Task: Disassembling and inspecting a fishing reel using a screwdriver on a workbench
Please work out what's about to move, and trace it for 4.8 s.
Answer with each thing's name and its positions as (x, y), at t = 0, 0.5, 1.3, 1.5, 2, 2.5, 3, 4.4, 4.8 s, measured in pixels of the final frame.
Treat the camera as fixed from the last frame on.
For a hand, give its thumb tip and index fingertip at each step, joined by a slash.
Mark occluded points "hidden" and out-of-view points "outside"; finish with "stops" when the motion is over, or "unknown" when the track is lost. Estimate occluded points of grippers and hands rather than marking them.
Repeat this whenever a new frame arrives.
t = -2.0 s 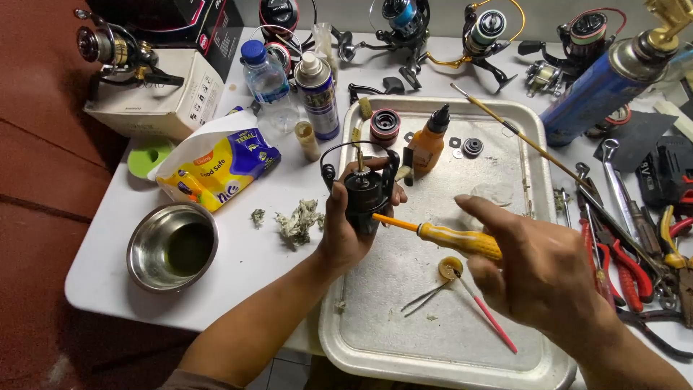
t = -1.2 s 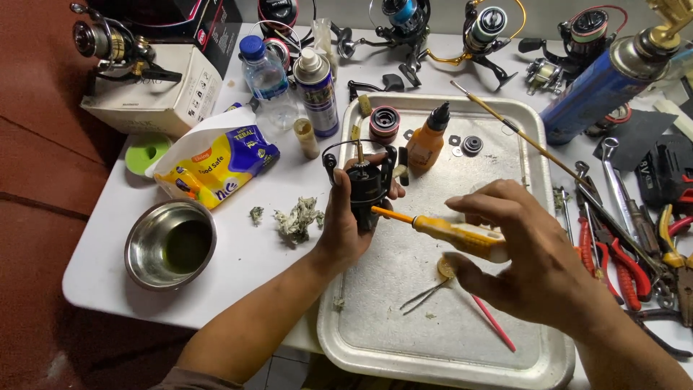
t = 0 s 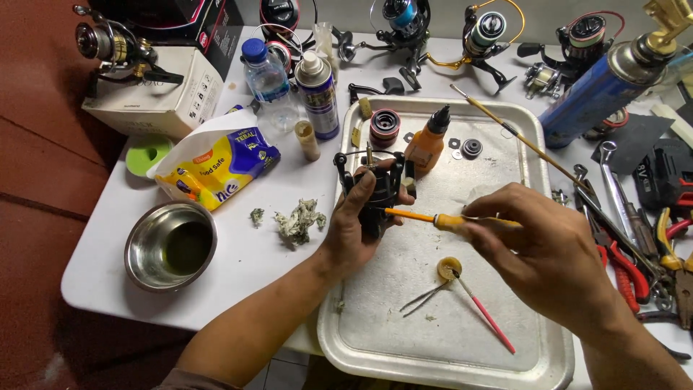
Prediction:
left hand: (370, 179)/(392, 161) (364, 177)/(394, 164) (359, 173)/(388, 161) (358, 174)/(389, 160) (360, 174)/(390, 162) (360, 174)/(390, 163) (361, 174)/(391, 164) (357, 171)/(385, 162) (357, 168)/(385, 158)
right hand: (465, 232)/(469, 217) (452, 233)/(460, 220) (481, 227)/(478, 192) (496, 242)/(467, 198) (448, 263)/(473, 192) (468, 219)/(480, 182) (471, 246)/(480, 190) (465, 238)/(489, 168) (457, 235)/(457, 203)

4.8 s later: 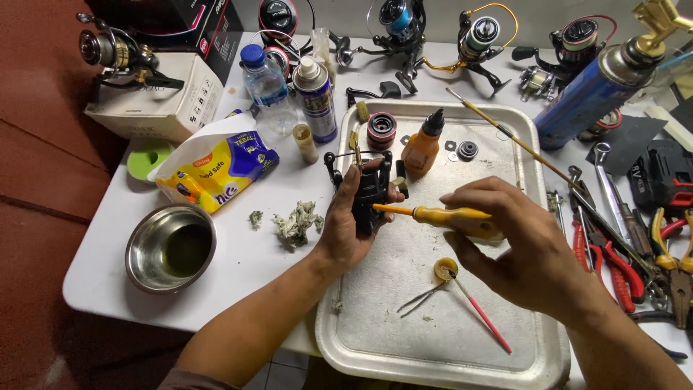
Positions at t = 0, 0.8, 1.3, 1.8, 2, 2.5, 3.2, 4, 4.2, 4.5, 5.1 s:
black spinning reel body: (365, 195) (349, 192) stops
yellow screwdriver with orange shaft: (436, 217) (429, 234) (422, 242) (420, 243) (420, 242) (421, 239) (423, 247) (424, 236) stops
left hand: (353, 171)/(382, 161) (324, 166)/(365, 161) (325, 166)/(365, 167) (329, 170)/(363, 169) stops
right hand: (450, 235)/(450, 204) (440, 245)/(445, 230) (435, 253)/(436, 240) (433, 264)/(413, 243) (435, 286)/(433, 217) (460, 253)/(439, 220) (430, 280)/(425, 226) (445, 262)/(441, 208) (454, 239)/(437, 210) stops

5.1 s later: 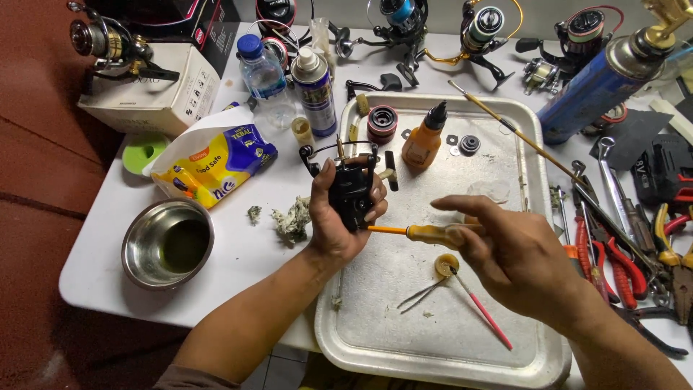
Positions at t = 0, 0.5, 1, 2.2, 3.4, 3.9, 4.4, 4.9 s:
black spinning reel body: (350, 191) (351, 191) (350, 191) (352, 192) (388, 217) (374, 206) stops
yellow screwdriver with orange shaft: (429, 233) (430, 231) (427, 233) (424, 240) (438, 251) (507, 241) (472, 208) (466, 212)
left hand: (330, 164)/(366, 166) (333, 167)/(369, 167) (328, 164)/(366, 165) (326, 163)/(366, 168) (361, 194)/(419, 183) (348, 174)/(395, 181) stops
right hand: (456, 235)/(438, 207) (443, 265)/(444, 182) (447, 256)/(437, 200) (441, 258)/(427, 234) (423, 231)/(425, 229) (547, 207)/(518, 205) (510, 186)/(509, 198) (499, 197)/(500, 205)

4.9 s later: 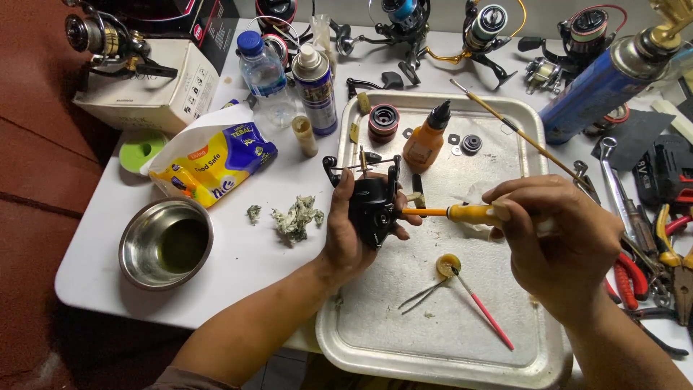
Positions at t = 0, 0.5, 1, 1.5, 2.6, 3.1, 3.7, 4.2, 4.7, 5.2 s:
black spinning reel body: (370, 205) (370, 204) (372, 204) (373, 206) (375, 207) (377, 207) (379, 194) (388, 201) (390, 209) (406, 211)
yellow screwdriver with orange shaft: (471, 213) (472, 216) (473, 218) (460, 218) (459, 222) (460, 227) (530, 228) (506, 231) (495, 201) (495, 201)
left hand: (345, 172)/(392, 182) (344, 171)/(389, 183) (347, 170)/(390, 183) (352, 177)/(391, 182) (359, 179)/(396, 186) (361, 178)/(397, 186) (353, 166)/(406, 170) (357, 171)/(408, 179) (359, 177)/(408, 178) (380, 211)/(398, 150)
right hand: (504, 198)/(505, 207) (496, 215)/(492, 189) (489, 227)/(485, 202) (482, 228)/(487, 207) (484, 227)/(477, 193) (506, 234)/(474, 203) (529, 198)/(538, 214) (479, 199)/(508, 193) (455, 182)/(438, 211) (477, 171)/(451, 201)

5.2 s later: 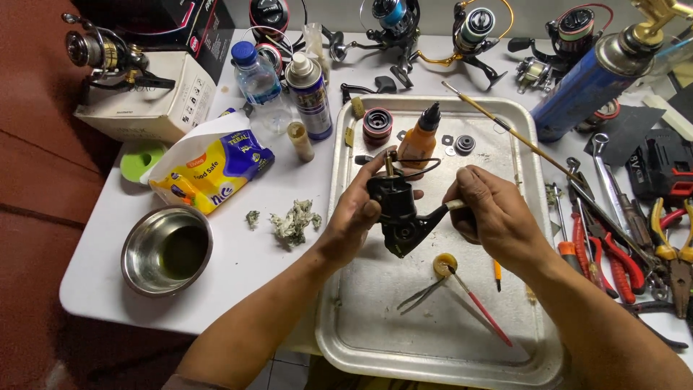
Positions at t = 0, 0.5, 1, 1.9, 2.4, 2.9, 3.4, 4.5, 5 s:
black spinning reel body: (400, 211) (421, 194) (394, 206) (395, 211) (392, 219) (390, 212) (391, 215) (367, 185) (390, 192)
left hand: (372, 212)/(391, 152) (364, 178)/(377, 154) (392, 200)/(398, 173) (384, 184)/(393, 184) (392, 175)/(408, 202) (381, 178)/(389, 186) (389, 180)/(394, 191) (349, 159)/(358, 161) (377, 182)/(376, 159)
right hand: (468, 170)/(444, 201) (490, 155)/(464, 183) (447, 178)/(464, 162) (423, 219)/(418, 222) (417, 237)/(413, 239) (416, 228)/(417, 226) (421, 235)/(416, 234) (431, 217)/(435, 207) (430, 211)/(423, 203)

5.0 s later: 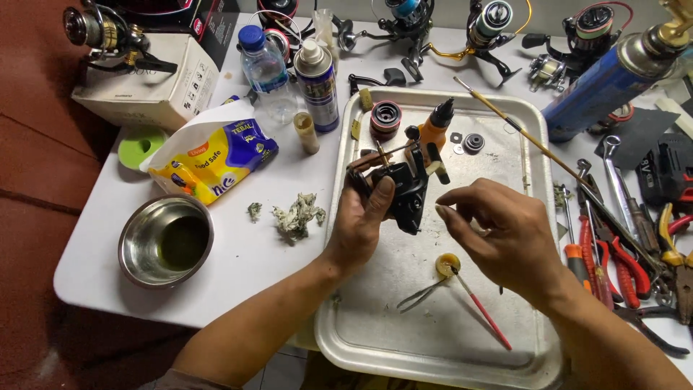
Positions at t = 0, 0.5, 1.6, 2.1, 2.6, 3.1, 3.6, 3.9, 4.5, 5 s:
black spinning reel body: (402, 190) (414, 187) (423, 214) (410, 195) (407, 191) (408, 193) (407, 192) (378, 178) (414, 207) (420, 209)
left hand: (389, 179)/(388, 155) (416, 208)/(401, 157) (417, 193)/(426, 194) (400, 183)/(407, 172) (388, 180)/(399, 170) (396, 182)/(402, 172) (391, 180)/(399, 172) (364, 168)/(376, 156) (405, 199)/(407, 171) (422, 213)/(417, 175)
right hand: (443, 210)/(436, 202) (434, 210)/(429, 205) (444, 221)/(437, 222) (432, 232)/(432, 229) (433, 230)/(430, 231) (433, 232)/(432, 235) (439, 232)/(435, 237) (429, 230)/(433, 227) (438, 218)/(427, 219) (441, 224)/(433, 224)

